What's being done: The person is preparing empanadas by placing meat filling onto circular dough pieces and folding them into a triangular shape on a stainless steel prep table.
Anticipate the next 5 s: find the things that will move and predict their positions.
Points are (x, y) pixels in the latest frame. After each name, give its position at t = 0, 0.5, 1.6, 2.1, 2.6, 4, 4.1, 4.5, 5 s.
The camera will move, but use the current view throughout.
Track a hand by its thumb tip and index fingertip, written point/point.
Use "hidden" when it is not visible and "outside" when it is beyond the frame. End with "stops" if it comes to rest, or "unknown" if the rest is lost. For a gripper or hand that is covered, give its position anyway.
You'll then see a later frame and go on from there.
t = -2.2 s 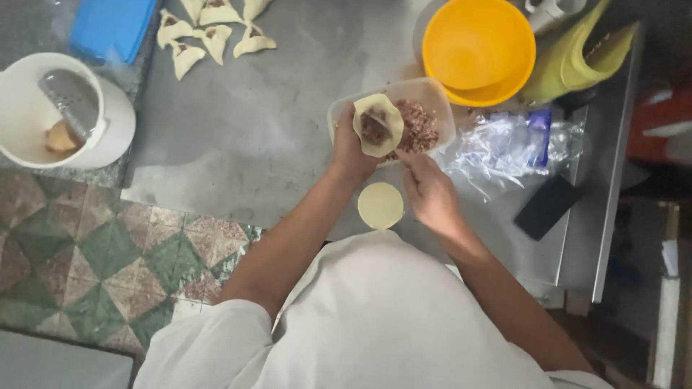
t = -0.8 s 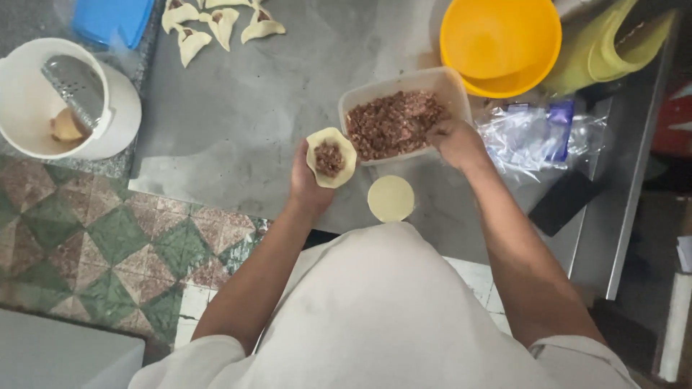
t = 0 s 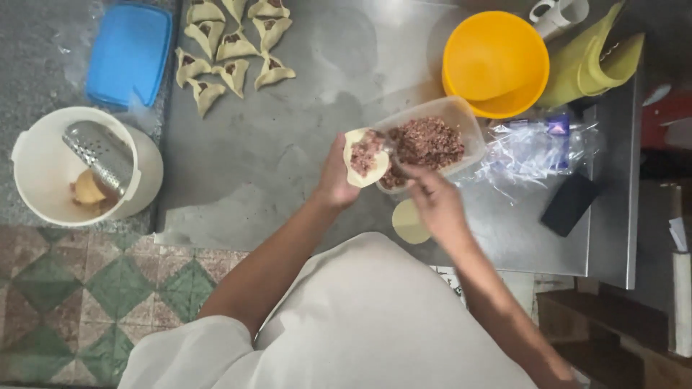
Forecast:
metal spoon: (391, 155) (381, 142) (440, 154) (406, 147) (432, 146) (394, 167) (395, 168) (391, 156) (376, 136)
meat-filled dough piece: (365, 157) (366, 136) (396, 129) (396, 128) (366, 132) (341, 158) (341, 157) (352, 155) (364, 133)
left hand: (345, 132)/(374, 133) (343, 110)/(374, 113) (373, 104)/(403, 106) (374, 105)/(401, 106) (346, 114)/(373, 114) (320, 138)/(349, 136) (319, 139)/(348, 138) (331, 133)/(362, 133) (338, 111)/(370, 109)
right hand: (411, 182)/(403, 165) (397, 192)/(392, 173) (453, 189)/(447, 171) (422, 180)/(415, 164) (451, 165)/(444, 158) (407, 177)/(400, 172) (411, 177)/(404, 172) (414, 176)/(406, 165) (391, 181)/(388, 162)

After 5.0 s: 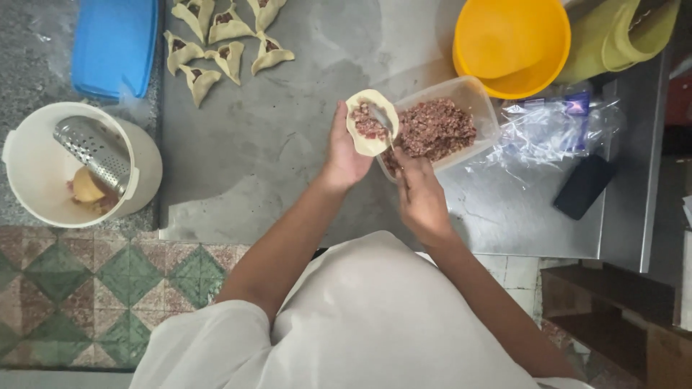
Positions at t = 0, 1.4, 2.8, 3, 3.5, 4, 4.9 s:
metal spoon: (384, 125) (378, 139) (449, 142) stops
meat-filled dough piece: (371, 122) (369, 121) (327, 179) (328, 181) (322, 181) (333, 173) (323, 176)
left hand: (343, 100)/(376, 96) (338, 97)/(374, 94) (309, 155)/(329, 160) (317, 165)/(318, 163) (313, 176)/(318, 170) (325, 180)/(326, 174) (317, 181)/(310, 176)
right hand: (401, 174)/(397, 154) (394, 181)/(388, 165) (345, 172)/(345, 177) (346, 174)/(347, 175) (332, 180)/(333, 177) (334, 174)/(339, 174) (334, 177)/(334, 171)

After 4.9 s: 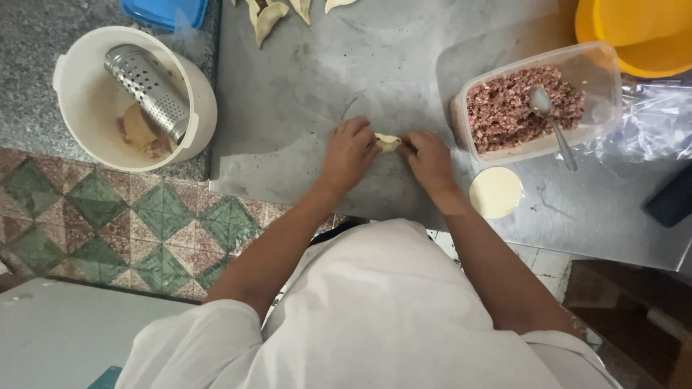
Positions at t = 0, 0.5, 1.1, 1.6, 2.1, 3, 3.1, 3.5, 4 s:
left hand: (380, 147)/(373, 141) (377, 153)/(375, 149) (381, 156)/(387, 142) (386, 159)/(392, 142) (385, 153)/(385, 146) (380, 131)/(377, 129) (377, 130)/(373, 130) (382, 149)/(380, 144) (370, 147)/(375, 143)
right hand: (400, 145)/(399, 138) (402, 146)/(398, 135) (401, 144)/(398, 136) (398, 145)/(396, 134) (398, 144)/(398, 138) (390, 140)/(391, 139) (391, 138)/(393, 138) (399, 159)/(399, 158) (398, 153)/(396, 143)

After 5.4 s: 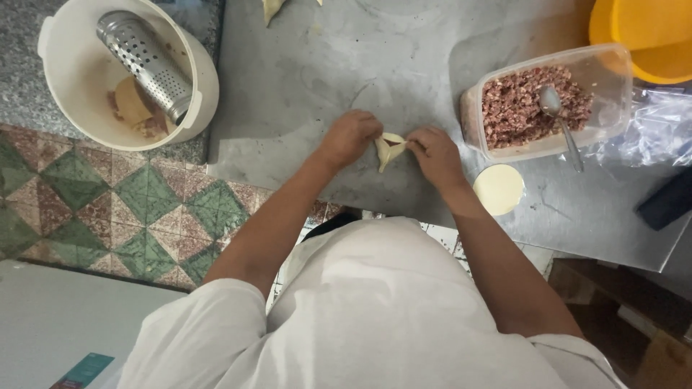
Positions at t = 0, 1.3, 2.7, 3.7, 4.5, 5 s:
left hand: (376, 134)/(380, 135) (379, 138)/(385, 137) (379, 134)/(380, 136) (379, 137)/(379, 134) (371, 126)/(373, 120) (482, 105)/(495, 102)

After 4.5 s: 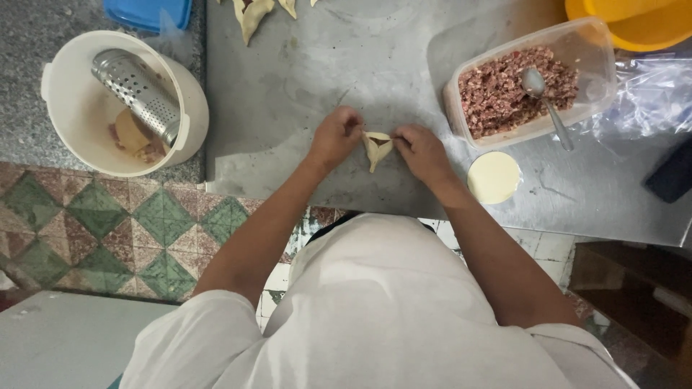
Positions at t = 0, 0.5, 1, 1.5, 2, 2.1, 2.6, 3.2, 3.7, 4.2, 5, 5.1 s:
meat-filled dough piece: (376, 148) (376, 148) (376, 147) (376, 144) (374, 151) (373, 149) (375, 155) (373, 146) (354, 37) (348, 15) (348, 23) (348, 23)
left hand: (359, 128)/(360, 123) (460, 95)/(473, 91) (356, 136)/(363, 130) (371, 161)/(366, 155) (354, 166)/(356, 162) (356, 165)/(356, 164) (375, 132)/(379, 132) (364, 158)/(361, 152) (343, 45)/(342, 35) (339, 35)/(334, 38) (353, 80)/(343, 70) (367, 105)/(362, 99)
right hand: (396, 139)/(392, 136) (397, 141)/(398, 136) (395, 141)/(391, 131) (398, 143)/(396, 137) (393, 159)/(394, 153) (388, 153)/(390, 149) (390, 143)/(391, 142) (387, 154)/(392, 150) (370, 54)/(374, 49) (389, 159)/(388, 150) (496, 251)/(488, 244) (503, 248)/(492, 242)

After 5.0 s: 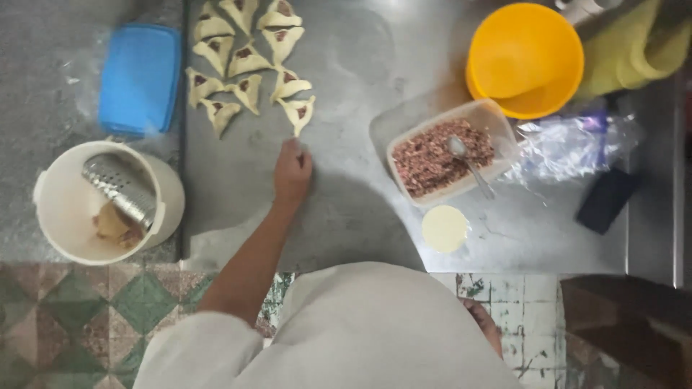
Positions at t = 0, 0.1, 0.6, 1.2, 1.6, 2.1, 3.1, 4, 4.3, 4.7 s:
plain round dough disc: (444, 228) (444, 228) (444, 228) (439, 221) (441, 222) (460, 238) (471, 250) (434, 239) (448, 255) (455, 252)
left hand: (306, 156)/(298, 149) (321, 175)/(316, 170) (395, 251)/(393, 249) (447, 250)/(441, 234) (450, 245)/(450, 239) (450, 235)/(447, 227) (461, 228)/(465, 218) (429, 220)/(431, 208) (440, 235)/(446, 226) (434, 227)/(442, 214)
right hand: (460, 294)/(453, 288) (466, 290)/(456, 285) (478, 252)/(477, 246) (524, 288)/(523, 300) (515, 259)/(514, 273) (505, 272)/(505, 283) (497, 246)/(491, 231) (445, 239)/(453, 236) (448, 260)/(457, 254) (468, 253)/(474, 247)

